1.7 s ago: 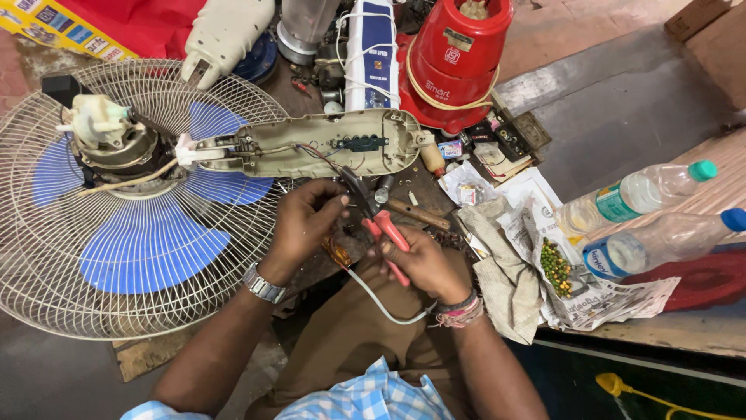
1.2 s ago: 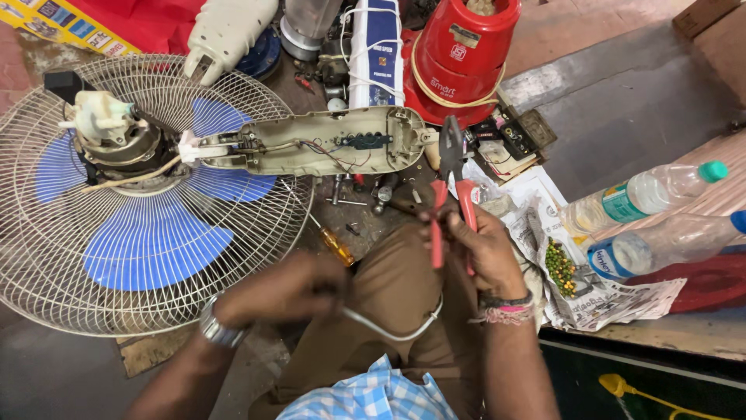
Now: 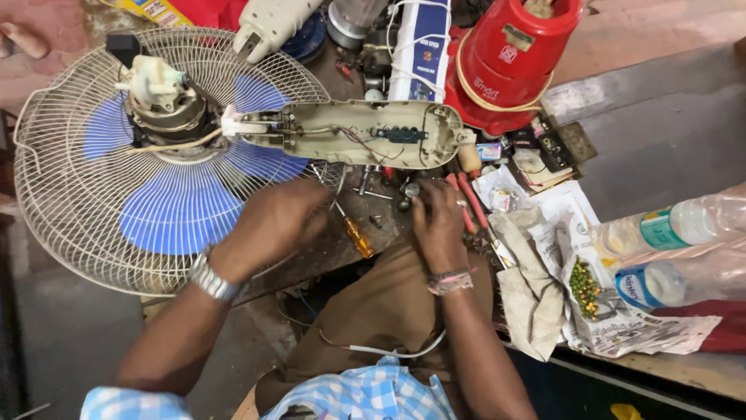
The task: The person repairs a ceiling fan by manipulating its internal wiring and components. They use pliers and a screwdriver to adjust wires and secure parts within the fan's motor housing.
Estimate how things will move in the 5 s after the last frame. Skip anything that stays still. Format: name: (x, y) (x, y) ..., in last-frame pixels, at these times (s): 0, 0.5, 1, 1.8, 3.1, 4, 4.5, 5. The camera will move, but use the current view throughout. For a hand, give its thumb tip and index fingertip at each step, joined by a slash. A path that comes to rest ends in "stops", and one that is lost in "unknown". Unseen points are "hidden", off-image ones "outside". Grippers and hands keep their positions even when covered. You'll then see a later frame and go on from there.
left hand: (323, 217)/(328, 193) (256, 123)/(258, 97) (229, 152)/(219, 111) (231, 147)/(227, 142) (217, 151)/(212, 148) (310, 157)/(305, 131) (309, 158)/(305, 137) (311, 160)/(310, 147)
right hand: (415, 200)/(422, 183) (423, 201)/(428, 190) (350, 173)/(350, 114) (373, 182)/(356, 107) (304, 147)/(304, 131) (328, 146)/(325, 140) stops

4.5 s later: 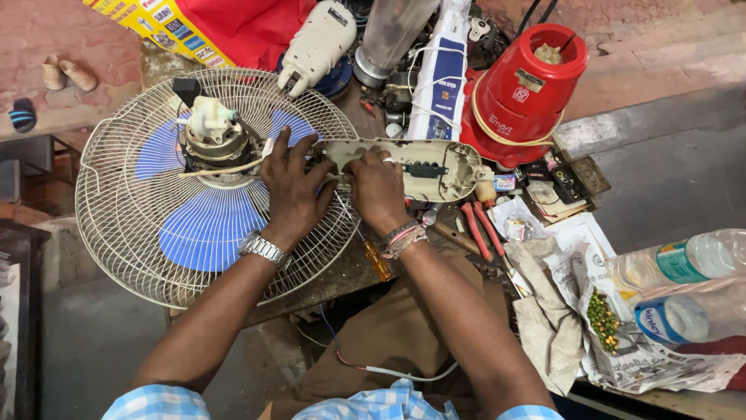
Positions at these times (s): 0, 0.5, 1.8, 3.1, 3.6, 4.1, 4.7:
left hand: (333, 185)/(330, 166) (334, 187)/(334, 175) (341, 195)/(335, 183) (380, 232)/(385, 213) (428, 227)/(424, 217) (425, 228)/(425, 213) (433, 224)/(434, 213)
right hand: (352, 176)/(348, 170) (347, 177)/(345, 168) (394, 178)/(400, 171) (415, 221)/(428, 209) (424, 231)/(430, 219) (422, 236)/(430, 223) (440, 226)/(438, 218)

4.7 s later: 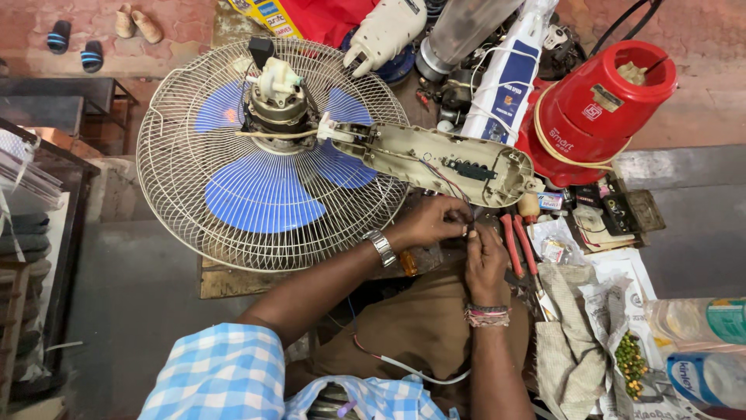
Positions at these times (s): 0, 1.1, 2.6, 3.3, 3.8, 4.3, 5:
beige sleeved motor wire: (277, 135) (277, 135) hidden (295, 133) (280, 135) (223, 111) (289, 132)
left hand: (468, 229)/(470, 218) (436, 225)/(444, 207) (310, 143)/(292, 141) (288, 148)/(272, 147) (277, 145)/(261, 143) (181, 133)/(158, 114) (280, 137)/(275, 122)
right hand: (475, 232)/(473, 224) (434, 243)/(437, 243) stops

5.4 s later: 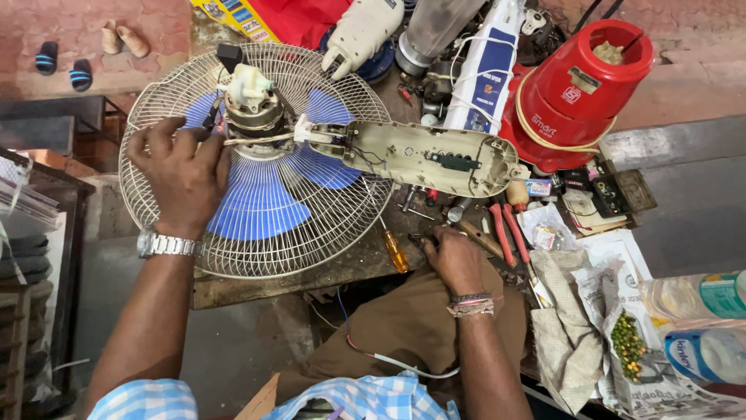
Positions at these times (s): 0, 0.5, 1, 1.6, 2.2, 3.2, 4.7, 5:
beige sleeved motor wire: (239, 141) (130, 137) (91, 154) (129, 167) (156, 171) stops
left hand: (227, 151)/(218, 140) (123, 134)/(121, 144) (60, 132)/(63, 133) (130, 160)/(112, 174) (323, 142)/(314, 124) (356, 157)/(340, 132) (373, 84)/(365, 133) (371, 83)/(361, 126)

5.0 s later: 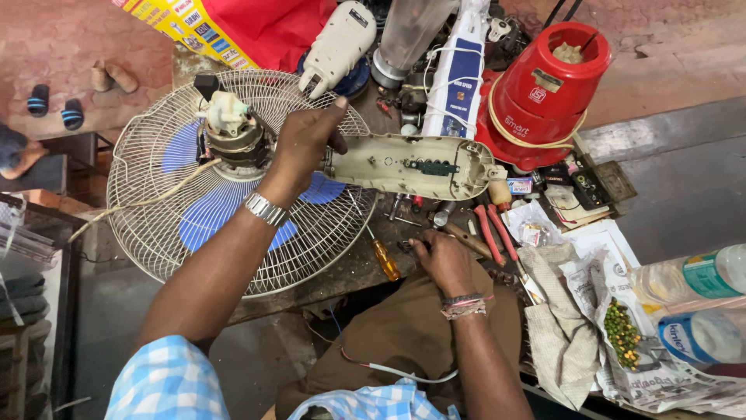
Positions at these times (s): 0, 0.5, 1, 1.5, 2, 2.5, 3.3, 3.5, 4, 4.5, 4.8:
orange-handled screwdriver: (375, 243) (375, 243) (375, 243) (375, 243) (375, 243) (375, 243) (375, 243) (375, 243) (375, 243) (377, 243) (391, 238)
left hand: (344, 99)/(340, 140) (323, 159)/(315, 151) (332, 164)/(321, 154) (378, 192)/(382, 203) (395, 222)/(396, 230) (377, 264)/(379, 256) (388, 276)/(390, 246) (323, 188)/(313, 154) (282, 168)/(282, 142) (303, 172)/(298, 139) (300, 173)/(303, 138)
right hand: (411, 242)/(426, 244) (412, 243)/(421, 242) (410, 243)/(425, 247) (416, 236)/(425, 233) (434, 228)/(438, 225) (425, 229)/(433, 241) (497, 285)/(496, 295) (429, 241)/(426, 245) (419, 247)/(429, 237) (379, 267)/(391, 244) (395, 259)/(408, 237)

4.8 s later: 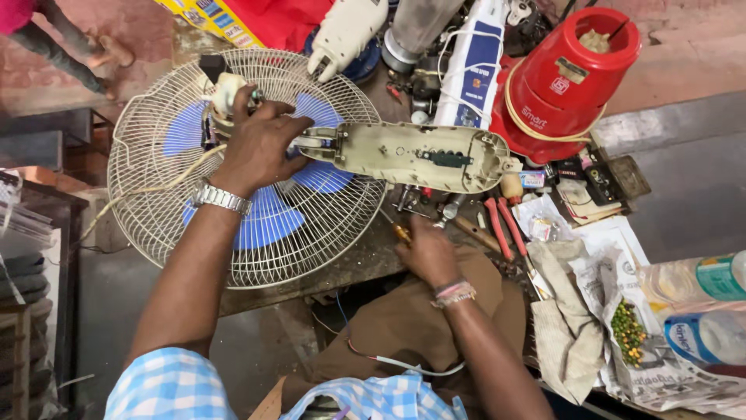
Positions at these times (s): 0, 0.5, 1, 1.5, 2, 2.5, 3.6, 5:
fan with blue blades and open housing: (262, 161) (267, 160) (265, 161) (263, 156) (273, 145) stops
orange-handled screwdriver: (399, 230) (433, 244) (459, 260) (458, 270) (419, 259) (407, 249) (350, 211) (400, 213)
left hand: (307, 160)/(311, 123) (304, 159)/(310, 125) (307, 164)/(316, 122) (311, 160)/(315, 113) (325, 133)/(316, 89) (299, 136)/(299, 90) (301, 124)/(314, 97) (267, 78)/(253, 72)
right hand: (400, 248)/(414, 227) (444, 258)/(458, 244) (481, 292)/(479, 266) (424, 305)/(424, 285) (414, 291)/(425, 269) (403, 283)/(412, 263) (358, 241)/(360, 229) (416, 242)/(423, 226)

